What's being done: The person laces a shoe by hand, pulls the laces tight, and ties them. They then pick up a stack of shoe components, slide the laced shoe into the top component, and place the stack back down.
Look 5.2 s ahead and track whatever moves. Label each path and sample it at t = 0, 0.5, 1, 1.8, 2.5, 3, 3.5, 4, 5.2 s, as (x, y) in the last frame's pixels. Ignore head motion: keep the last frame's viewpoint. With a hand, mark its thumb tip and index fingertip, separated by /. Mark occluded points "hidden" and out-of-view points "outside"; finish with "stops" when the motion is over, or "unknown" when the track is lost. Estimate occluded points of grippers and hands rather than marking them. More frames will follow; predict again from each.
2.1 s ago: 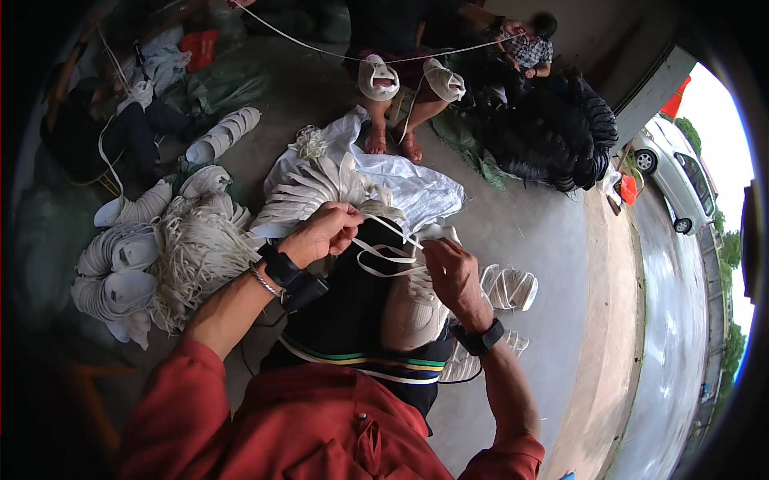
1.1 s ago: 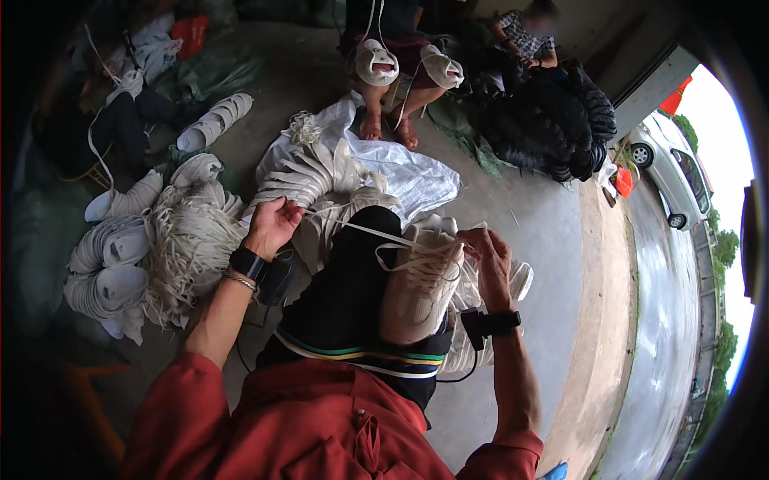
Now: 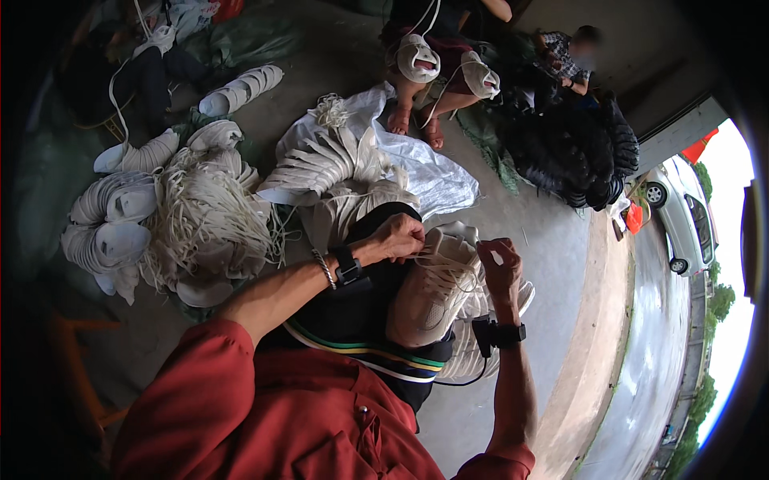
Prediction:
white shoelace: (442, 265) (437, 271) (426, 261) (453, 270) (444, 270) (446, 267) (453, 269) (439, 257) (446, 262)
left hand: (421, 247)/(420, 249) (424, 239)/(424, 238) (418, 238)/(420, 235) (459, 252)/(460, 252) (460, 250)/(460, 254) (461, 251)/(463, 251) (458, 254)/(460, 250) (388, 226)/(385, 222) (421, 257)/(419, 264)
right hand: (482, 247)/(481, 245) (444, 247)/(443, 247) (439, 245)/(439, 246) (522, 276)/(518, 276) (478, 266)/(479, 272) (477, 264)/(477, 260) (471, 261)/(472, 254) (492, 257)/(480, 259) (480, 274)/(470, 280)

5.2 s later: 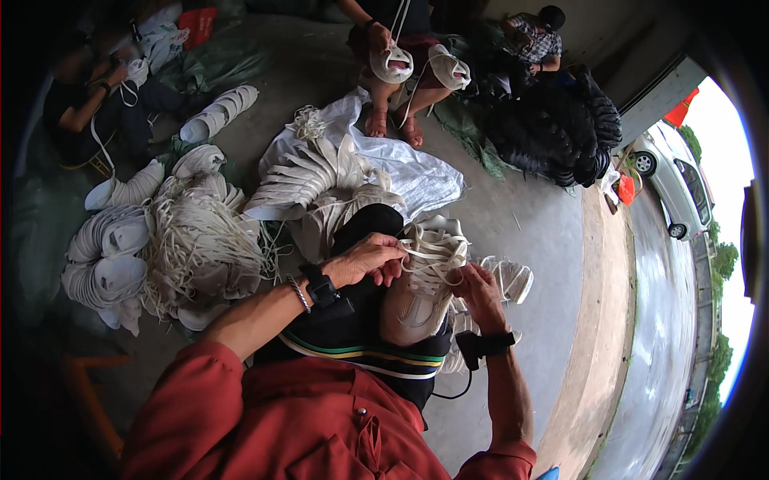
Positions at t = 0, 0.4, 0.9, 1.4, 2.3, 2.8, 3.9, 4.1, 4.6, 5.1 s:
white laced shoe upper: (422, 283) (422, 283) (422, 283) (436, 287) (441, 290) (442, 274) (517, 412) (525, 410) (506, 354) (508, 357)
left hand: (404, 255)/(404, 262) (398, 254)/(394, 261) (401, 247)/(396, 255) (386, 247)/(383, 257) (413, 270)/(417, 278) (413, 266)/(416, 250) (367, 241)/(359, 194) (362, 236)/(353, 191) (356, 229)/(347, 184) (355, 229)/(342, 183)
right hand: (467, 264)/(458, 271) (471, 265)/(463, 275) (465, 260)/(458, 270) (475, 238)/(465, 237) (495, 240)/(474, 244) (501, 253)/(475, 244) (508, 399)/(507, 398) (503, 401)/(507, 403) (485, 361)/(488, 360) (497, 352)/(498, 355)

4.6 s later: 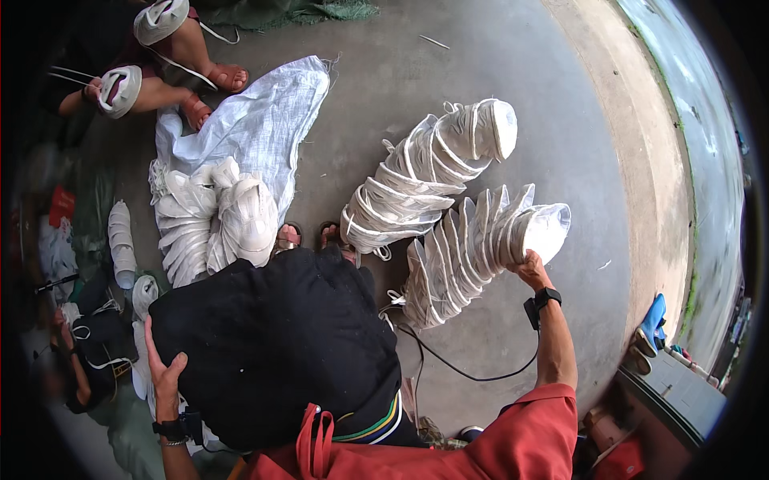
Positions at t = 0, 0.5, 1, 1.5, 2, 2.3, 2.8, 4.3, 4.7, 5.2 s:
white laced shoe upper: (535, 234) (540, 237) (533, 220) (528, 214) (524, 214) (525, 216) (536, 223) outside outside outside
stack of nested white shoe uppers: (487, 235) (487, 235) (487, 235) (487, 235) (485, 231) (485, 233) (494, 236) outside (230, 463) (226, 464)
right hand: (509, 264)/(515, 255) (520, 241)/(524, 240) (520, 255)/(523, 251) (483, 236)/(505, 244) (471, 241)/(490, 243) (478, 243)/(486, 245) (485, 243)/(500, 246) outside outside/(213, 465) outside/(242, 460)

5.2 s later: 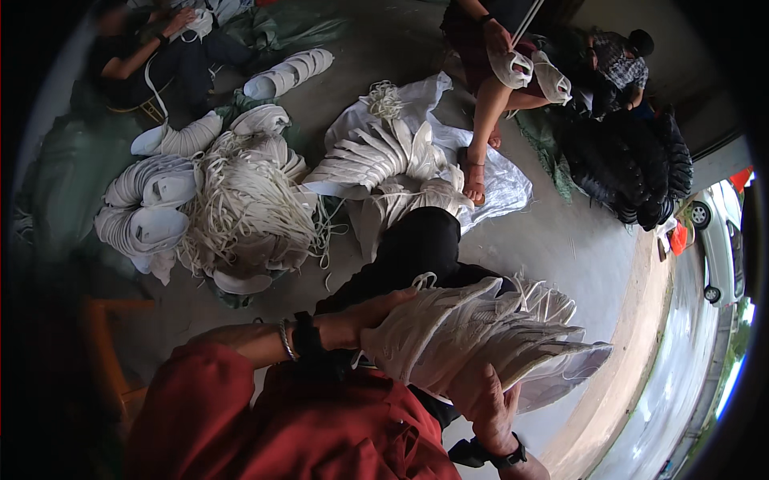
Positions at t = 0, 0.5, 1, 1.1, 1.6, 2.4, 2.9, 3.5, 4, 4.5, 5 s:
white laced shoe upper: (553, 372) (545, 366) (557, 368) (556, 365) (550, 345) (553, 372) (531, 344) (481, 324) (520, 330) (534, 373) hidden
stack of nested white shoe uppers: (469, 342) (463, 338) (478, 346) (480, 344) (472, 327) (491, 349) (517, 346) (495, 318) (513, 331) (493, 342) (457, 323)
short stack of nested white shoe uppers: (478, 359) (478, 359) (478, 359) (478, 359) (478, 359) (478, 359) (478, 359) (484, 353) (511, 379) (612, 438) (592, 381)
left hand: (418, 294)/(434, 298) (389, 257)/(373, 270) (369, 220)/(366, 211) (372, 217)/(368, 202) (380, 224)/(377, 223) (494, 444)/(532, 407) (484, 403)/(481, 365) (473, 379)/(465, 351) (482, 386)/(476, 357) (452, 404)/(462, 395) (466, 401)/(477, 394)
right hand: (489, 368)/(489, 347) (479, 379)/(475, 357) (512, 332)/(502, 319) (513, 325)/(504, 315) (504, 357)/(498, 345) (451, 356)/(465, 340) (527, 399)/(525, 394) (456, 347)/(463, 357) (511, 384)/(502, 383) (611, 467)/(618, 453) (537, 412)/(559, 379)

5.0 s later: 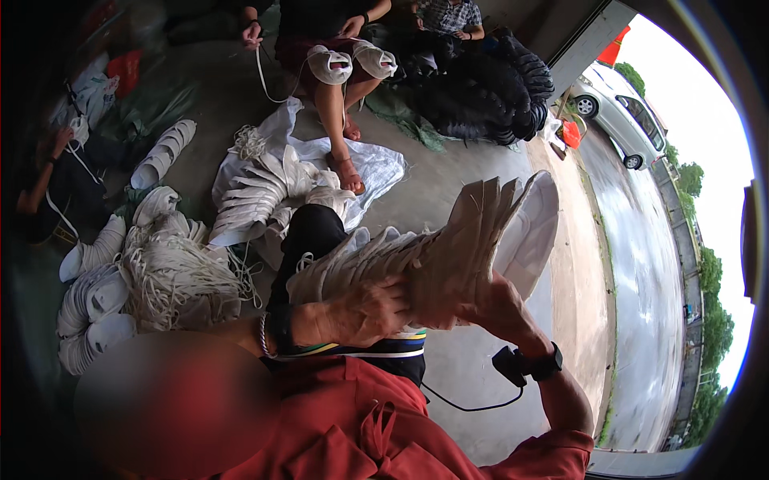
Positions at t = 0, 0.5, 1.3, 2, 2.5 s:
stack of nested white shoe uppers: (354, 270) (354, 267) (345, 286) (332, 309) (339, 307)
short stack of nested white shoe uppers: (483, 250) (485, 267) (465, 260) (465, 275) (462, 244)
left hand: (400, 327)/(405, 317) (397, 325)/(395, 315) (360, 260)/(361, 245) (359, 272)/(370, 265) (456, 287)/(470, 235)
right hand: (463, 304)/(469, 272) (443, 319)/(455, 297) (415, 301)/(427, 294) (419, 291)/(414, 292) (412, 283)/(399, 258)

